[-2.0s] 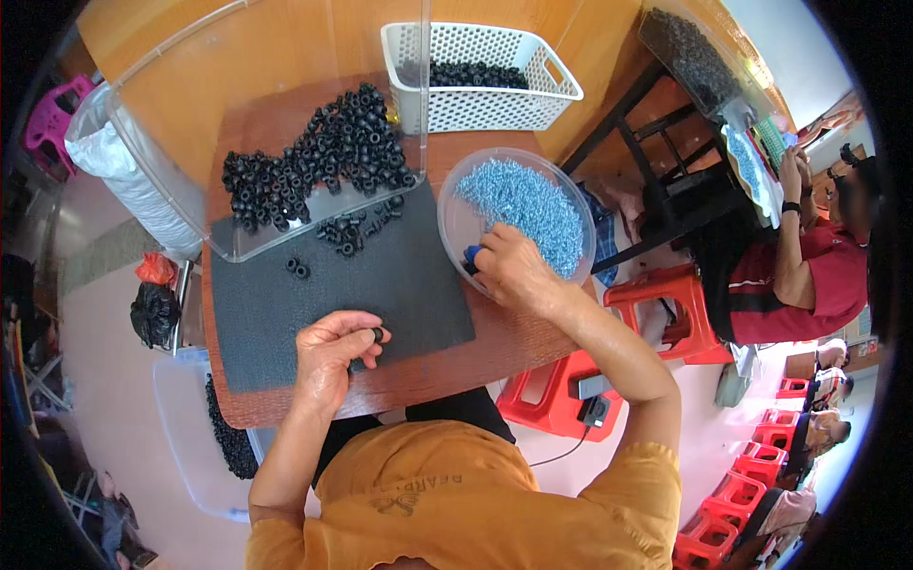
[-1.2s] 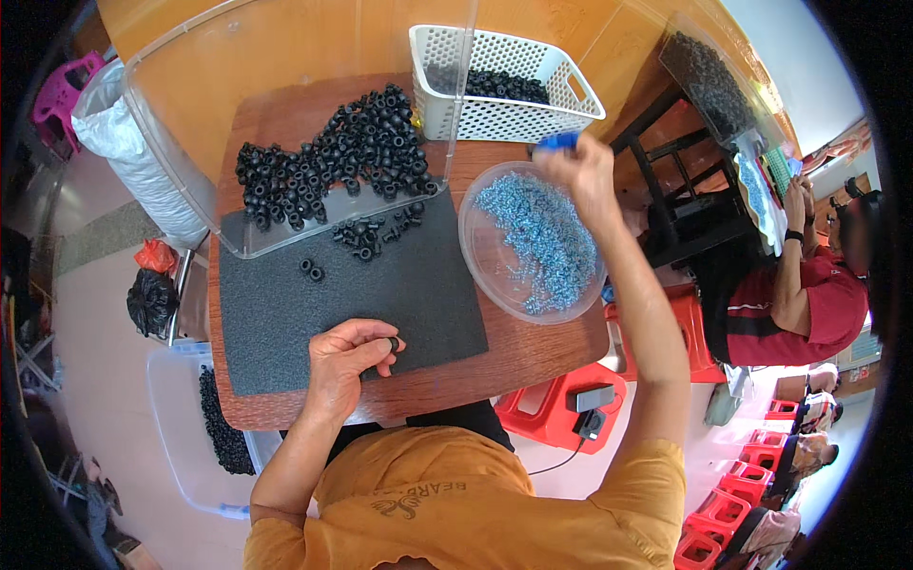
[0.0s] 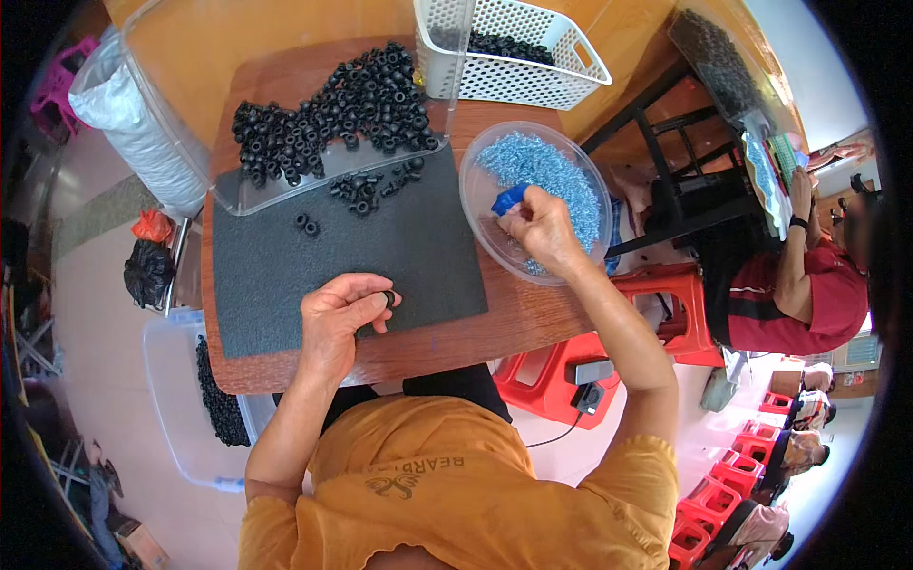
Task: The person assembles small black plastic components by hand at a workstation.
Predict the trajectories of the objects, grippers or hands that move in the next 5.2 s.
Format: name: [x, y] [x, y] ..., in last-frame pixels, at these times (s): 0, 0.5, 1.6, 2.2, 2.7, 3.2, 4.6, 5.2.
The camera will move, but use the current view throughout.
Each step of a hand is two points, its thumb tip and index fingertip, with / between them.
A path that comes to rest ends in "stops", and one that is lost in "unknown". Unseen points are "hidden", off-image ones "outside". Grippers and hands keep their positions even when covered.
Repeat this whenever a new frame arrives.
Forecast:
black plastic cord-lock barrel: [388, 298] [401, 293] [390, 299] [368, 290] [370, 285] [378, 286] [382, 298] [385, 297]
small metal spring: hidden [457, 257] [394, 286] hidden hidden hidden hidden hidden
small black plastic plunger: hidden hidden hidden hidden hidden [379, 273] [390, 290] hidden
left hand: [380, 296]/[384, 283] [389, 293]/[398, 278] [393, 307]/[373, 271] [364, 292]/[366, 276] [363, 286]/[364, 272] [360, 279]/[373, 270] [380, 302]/[376, 277] [384, 296]/[387, 286]
right hand: [505, 220]/[518, 219] [459, 245]/[465, 229] [406, 290]/[411, 270] [398, 252]/[395, 239] [389, 213]/[386, 197] [386, 273]/[387, 240] [398, 287]/[402, 269] [398, 313]/[387, 287]

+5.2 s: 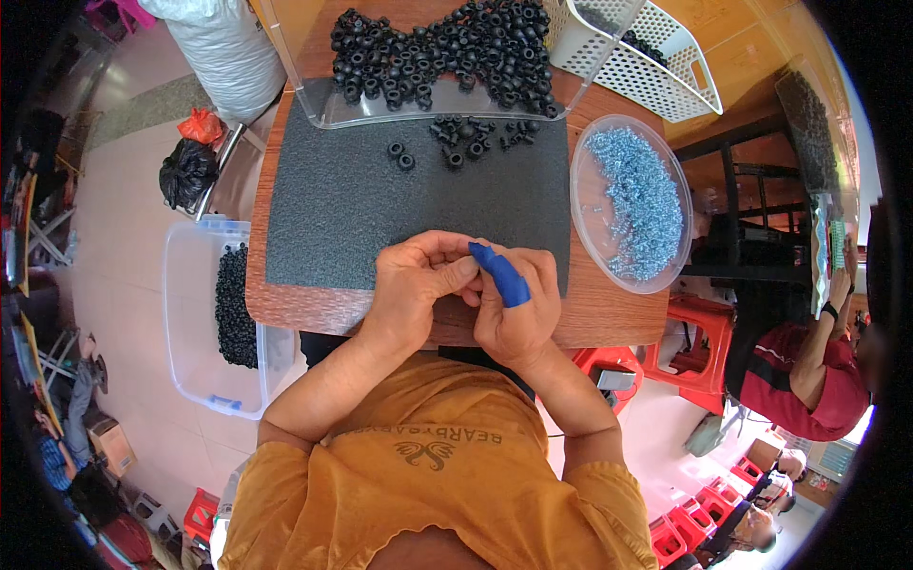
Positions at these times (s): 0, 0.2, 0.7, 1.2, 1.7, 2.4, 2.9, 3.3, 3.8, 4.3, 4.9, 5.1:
black plastic cord-lock barrel: [474, 257] [475, 258] [477, 258] [481, 262] [476, 266] [475, 270] [477, 280] [475, 280] [480, 284] [476, 279] stops
left hand: [473, 256]/[476, 246] [472, 261]/[477, 251] [467, 253]/[473, 248] [468, 257]/[480, 258] [471, 272]/[477, 272] [468, 271]/[472, 265] [468, 292]/[471, 280] [464, 287]/[470, 273] [471, 295]/[475, 280] [465, 288]/[470, 272] [466, 284]/[468, 270] [465, 274]/[465, 265]
right hand: [481, 277]/[484, 248] [481, 287]/[484, 251] [466, 284]/[485, 242] [476, 278]/[494, 262] [487, 293]/[499, 286] [481, 290]/[499, 291] [493, 293]/[510, 298] [484, 286]/[510, 302] [493, 294]/[520, 302] [502, 301]/[506, 293] [490, 287]/[505, 288] [481, 290]/[500, 289]

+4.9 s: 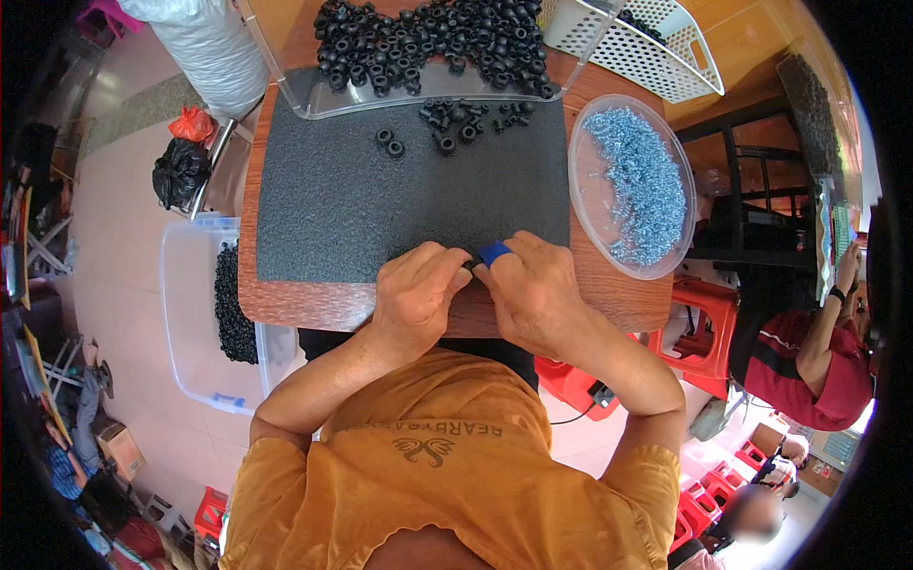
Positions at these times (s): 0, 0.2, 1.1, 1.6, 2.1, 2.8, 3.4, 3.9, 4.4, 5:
black plastic cord-lock barrel: [471, 264] [473, 264] hidden hidden [461, 243] [459, 253] [460, 254] [459, 253] [458, 253] [451, 256]
left hand: [462, 273]/[464, 259] [461, 263]/[461, 254] [465, 257]/[467, 254] [453, 244]/[462, 252] [447, 231]/[461, 242] [448, 251]/[459, 249] [451, 254]/[462, 254] [450, 246]/[459, 249] [446, 245]/[454, 267] [443, 253]/[450, 253]
right hand: [488, 276]/[503, 277] [478, 279]/[497, 278] [478, 279]/[493, 273] [467, 268]/[488, 267] [452, 263]/[470, 241] [462, 268]/[488, 266] [471, 278]/[487, 272] [463, 272]/[482, 267] [456, 266]/[485, 265] [449, 278]/[481, 268]

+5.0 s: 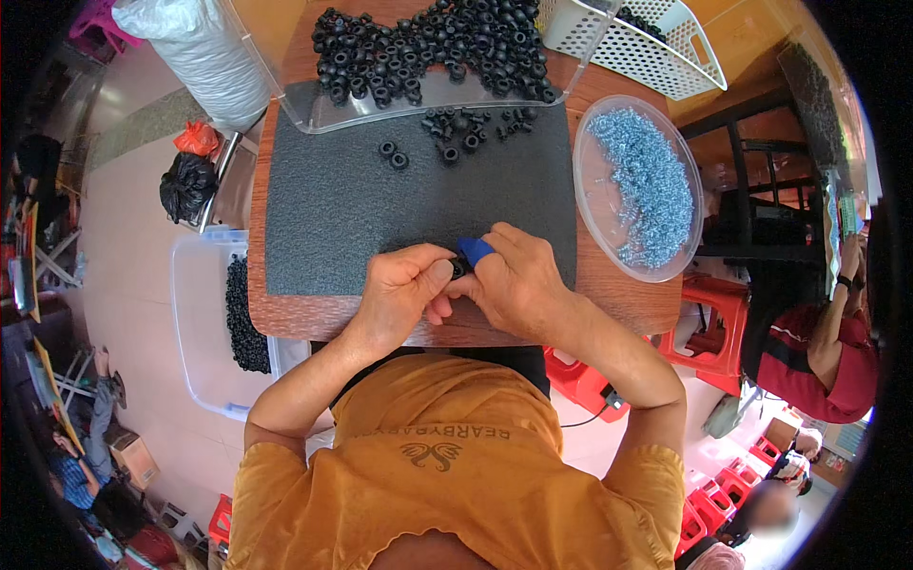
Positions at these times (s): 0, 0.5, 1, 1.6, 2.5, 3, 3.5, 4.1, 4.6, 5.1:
black plastic cord-lock barrel: [399, 160] [399, 160] [399, 160] [399, 160] [398, 166] [414, 198] [430, 230] [471, 240] [485, 246] [484, 265]
left hand: [450, 263]/[458, 263] [447, 262]/[458, 274] [451, 264]/[457, 277] [448, 245]/[453, 275] [388, 182]/[395, 156] [404, 179]/[403, 168] [425, 216]/[426, 212] [462, 230]/[466, 225] [476, 249]/[476, 223] [469, 275]/[487, 241]
right hand: [457, 288]/[488, 278] [454, 289]/[484, 276] [468, 290]/[481, 283] [457, 281]/[486, 279] [638, 65]/[644, 79] [649, 69]/[660, 66] [588, 200]/[599, 194] [582, 201]/[594, 195] [539, 246]/[552, 225] [496, 268]/[501, 238]

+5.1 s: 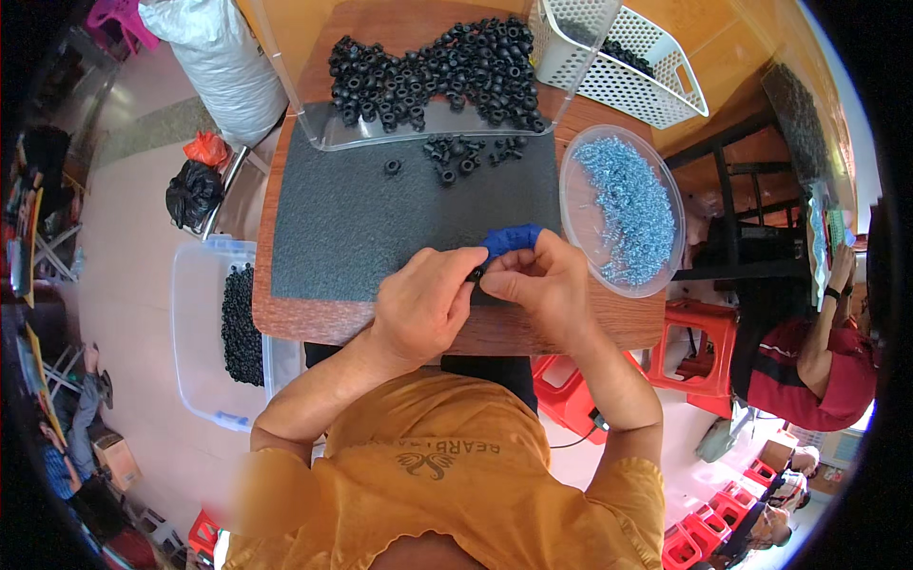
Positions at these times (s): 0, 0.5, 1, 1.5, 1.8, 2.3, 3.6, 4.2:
black plastic cord-lock barrel: [475, 275] [468, 281] [468, 270] [463, 261] [450, 251] [451, 250] [448, 243] [442, 244]
left hand: [461, 283]/[478, 250] [463, 289]/[476, 258] [470, 285]/[466, 252] [466, 273]/[465, 245] [452, 263]/[451, 241] [456, 259]/[452, 239] [456, 250]/[447, 232] [446, 252]/[438, 233]
right hand: [486, 278]/[491, 251] [480, 276]/[484, 261] [482, 259]/[476, 257] [477, 255]/[478, 252] [515, 186]/[529, 185] [522, 169]/[522, 163] [468, 264]/[463, 240] [464, 274]/[477, 245]

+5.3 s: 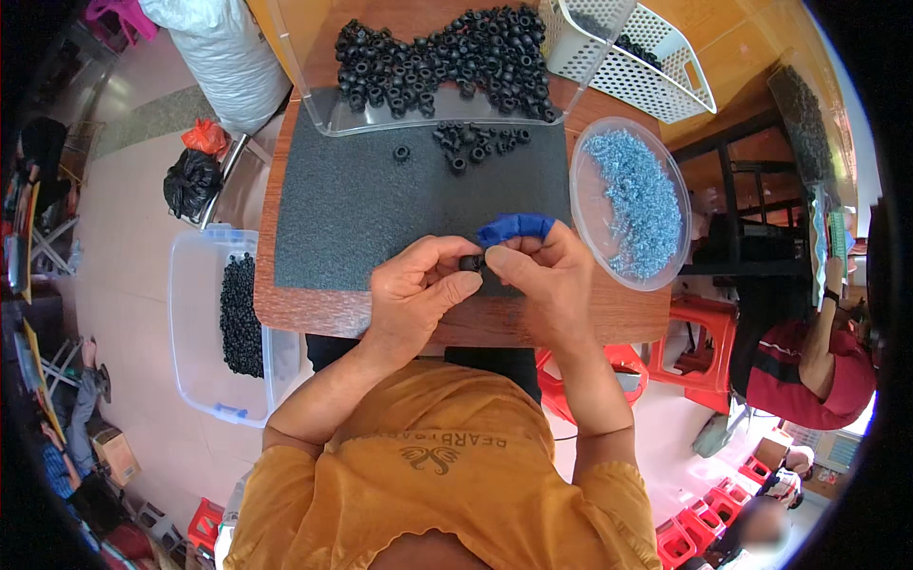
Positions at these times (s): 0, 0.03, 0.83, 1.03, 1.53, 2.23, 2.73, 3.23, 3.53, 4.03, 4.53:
black plastic cord-lock barrel: [469, 264] [469, 264] [476, 271] [477, 274] [474, 276] [477, 266] [479, 259] [480, 269] [482, 267] [485, 277] hidden
left hand: [478, 279]/[474, 250] [480, 279]/[475, 249] [475, 274]/[482, 260] [475, 275]/[482, 263] [474, 282]/[481, 265] [480, 274]/[484, 264] [470, 262]/[477, 256] [469, 254]/[485, 260] [471, 263]/[484, 274] [478, 272]/[483, 290] [473, 272]/[479, 297]
right hand: [496, 252]/[502, 231] [495, 253]/[501, 232] [500, 258]/[504, 245] [497, 257]/[500, 246] [484, 259]/[496, 249] [488, 259]/[495, 251] [475, 288]/[496, 245] [477, 280]/[495, 262] [480, 281]/[496, 265] [485, 295]/[509, 291] [485, 307]/[503, 301]

